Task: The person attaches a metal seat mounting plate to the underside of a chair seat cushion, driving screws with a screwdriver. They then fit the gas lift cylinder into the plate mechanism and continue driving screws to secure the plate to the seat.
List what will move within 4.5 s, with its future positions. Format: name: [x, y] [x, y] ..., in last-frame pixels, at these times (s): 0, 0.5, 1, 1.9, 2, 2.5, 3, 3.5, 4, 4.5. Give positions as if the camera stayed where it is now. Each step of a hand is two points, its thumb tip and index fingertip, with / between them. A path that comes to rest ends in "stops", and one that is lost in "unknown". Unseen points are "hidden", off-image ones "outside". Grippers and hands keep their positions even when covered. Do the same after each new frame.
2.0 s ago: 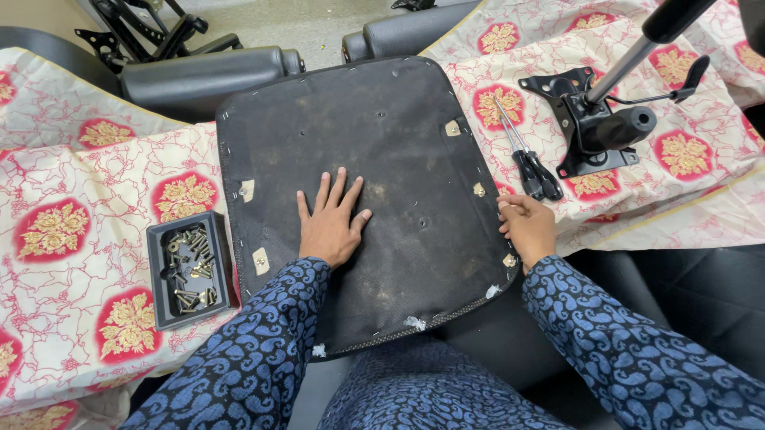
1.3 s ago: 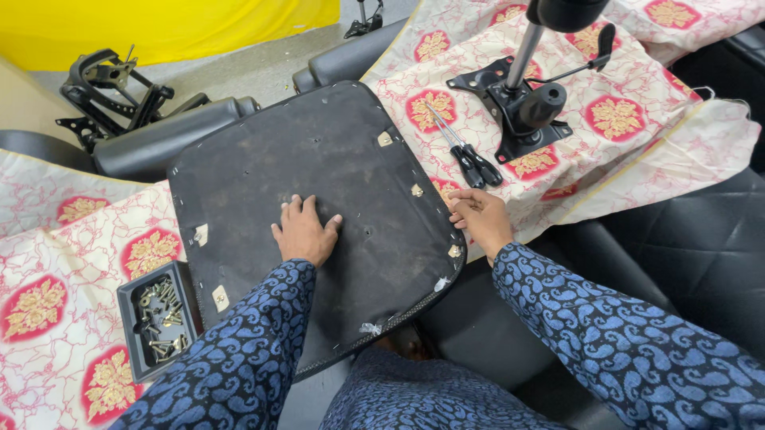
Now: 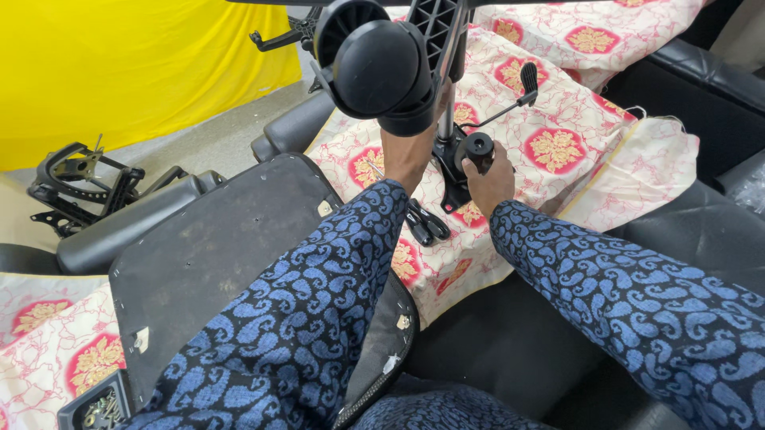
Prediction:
chair base with gas lift and mounting plate: [445, 134] [445, 133] [444, 128] [447, 122] [447, 120] [460, 124] [444, 122] [320, 149] [244, 203] [246, 216]
left hand: [443, 92]/[424, 93] [433, 124]/[403, 116] [425, 133]/[392, 130] [456, 72]/[417, 69] [463, 61]/[421, 54] [502, 52]/[479, 32] [475, 40]/[447, 13] [306, 57]/[282, 44] [192, 133]/[170, 124] [198, 155]/[175, 144]
right hand: [466, 162]/[495, 141] [456, 103]/[472, 75] [444, 65]/[458, 41] [471, 69]/[492, 69] [487, 88]/[505, 88] [470, 152]/[498, 128] [455, 147]/[486, 125] [328, 179]/[358, 147] [239, 244]/[270, 206] [231, 265]/[266, 227]

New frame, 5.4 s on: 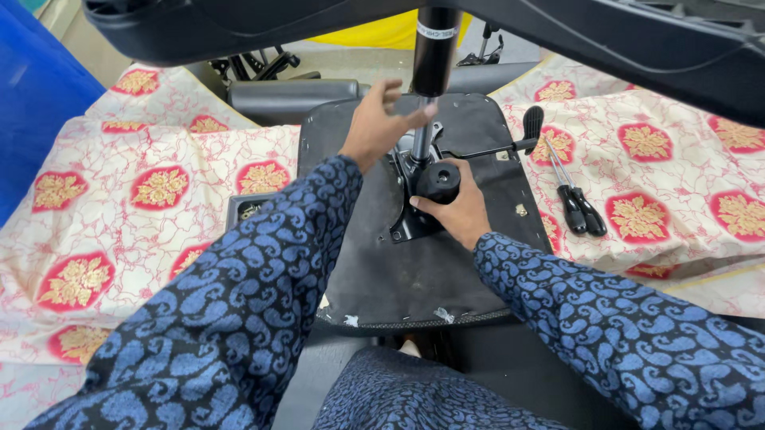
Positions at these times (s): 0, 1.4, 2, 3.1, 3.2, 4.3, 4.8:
chair base with gas lift and mounting plate: [421, 150] [405, 134] [407, 145] [406, 140] [409, 139] [405, 141] [407, 146]
left hand: [430, 121]/[397, 89] [391, 228]/[381, 199] [387, 229]/[382, 202] [391, 229]/[383, 200] [396, 226]/[382, 186] [419, 214]/[391, 154] [396, 207]/[384, 172]
right hand: [415, 201]/[444, 163] [404, 188]/[432, 154] [400, 198]/[428, 162] [447, 227]/[463, 200] [447, 224]/[464, 199] [451, 228]/[469, 199] [460, 227]/[468, 207]

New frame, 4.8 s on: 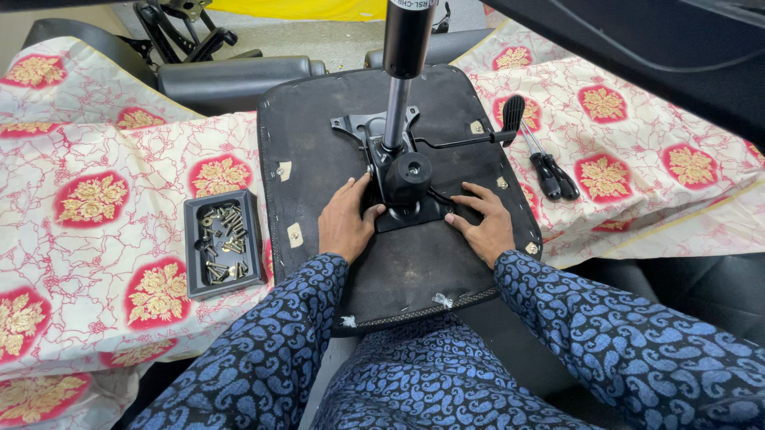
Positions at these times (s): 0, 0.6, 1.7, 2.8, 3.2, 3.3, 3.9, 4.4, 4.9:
left hand: [384, 206]/[366, 170] [365, 236]/[358, 214] [368, 237]/[363, 233] [365, 234]/[362, 231] [365, 234]/[362, 232] [364, 233]/[359, 227] [210, 264]/[203, 246] [205, 267]/[216, 258] [211, 268]/[215, 262]
right hand: [449, 219]/[454, 199] [448, 218]/[452, 196] [449, 220]/[454, 198] [449, 220]/[453, 199] [449, 221]/[453, 198] [449, 221]/[454, 197] [435, 160]/[442, 166] [340, 249]/[341, 243] [344, 251]/[345, 247]

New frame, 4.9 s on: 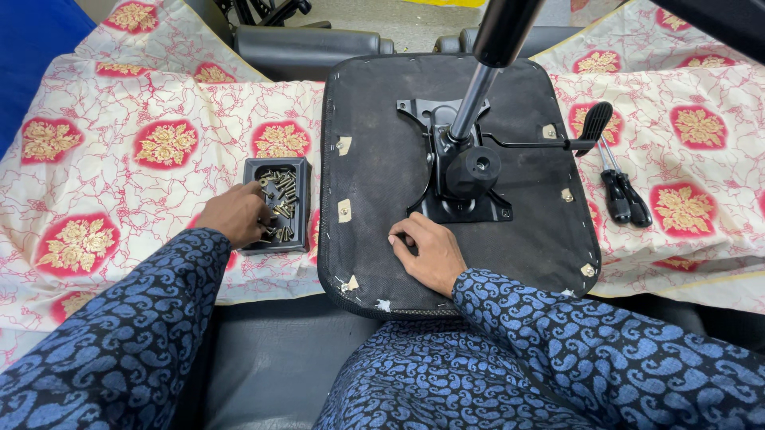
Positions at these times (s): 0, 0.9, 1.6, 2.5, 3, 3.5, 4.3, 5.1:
brass screw: hidden hidden [436, 218] [515, 212] [509, 209] stops
left hand: [259, 231]/[263, 226] [262, 214]/[259, 205] [432, 219]/[423, 212] [435, 229]/[422, 206] stops
right hand: [392, 241]/[394, 237] [404, 236]/[404, 233] [442, 218]/[436, 210] [518, 210]/[520, 199] [506, 209]/[516, 205] [505, 207]/[514, 199] [610, 204]/[618, 206] [624, 201]/[639, 195]

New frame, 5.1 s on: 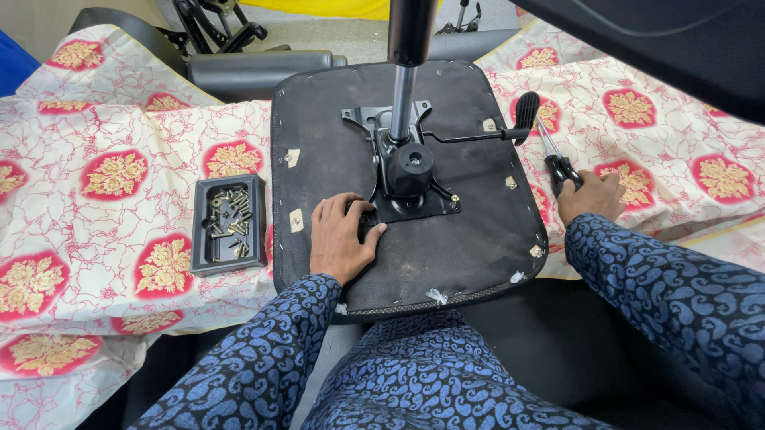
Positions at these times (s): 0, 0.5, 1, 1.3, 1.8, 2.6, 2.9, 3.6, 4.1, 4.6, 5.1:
large black-handled screwdriver: [564, 160] [570, 164] [601, 153] [619, 140] [574, 164] [512, 145] [502, 142] [501, 134] [508, 135] [507, 133] [513, 131]
left hand: [382, 227]/[368, 208] [382, 228]/[369, 208] [382, 230]/[374, 198] [383, 231]/[370, 189] [382, 230]/[370, 189] [455, 218]/[449, 197] [460, 205]/[454, 192] [458, 203]/[457, 202] [455, 202]/[455, 200] [459, 206]/[453, 201] [461, 206]/[454, 201]
right hand: [568, 186]/[581, 179] [581, 196]/[595, 199] [672, 178]/[642, 186] [726, 145]/[690, 154] [675, 137]/[647, 150] [512, 117]/[554, 74] [498, 112]/[539, 64] [509, 90]/[551, 52] [524, 85]/[573, 49] [520, 86]/[566, 49] [532, 84]/[588, 38]

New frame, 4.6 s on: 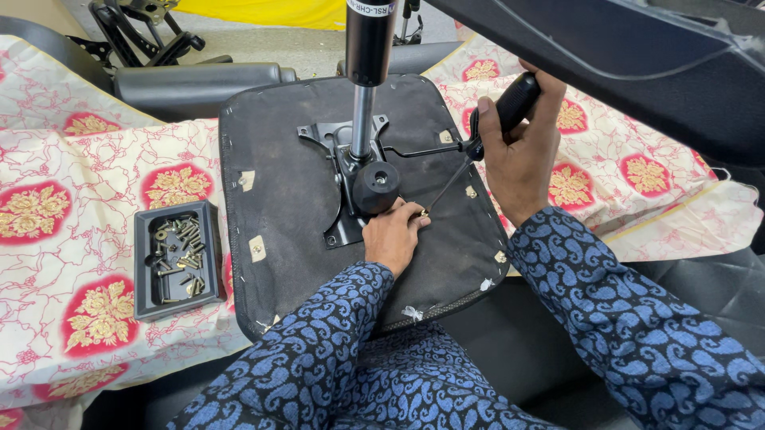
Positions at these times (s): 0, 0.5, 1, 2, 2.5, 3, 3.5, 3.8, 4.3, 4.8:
large black-handled screwdriver: [477, 148] [482, 146] [480, 150] [483, 153] [462, 149] stops
right hand: [484, 102]/[526, 67] [495, 100]/[544, 56] [487, 104]/[528, 70] [492, 108]/[531, 80] [466, 108]/[494, 67] [465, 97]/[487, 72] [470, 101]/[489, 61] [468, 100]/[488, 59] [461, 101]/[482, 63] [474, 98]/[494, 56]

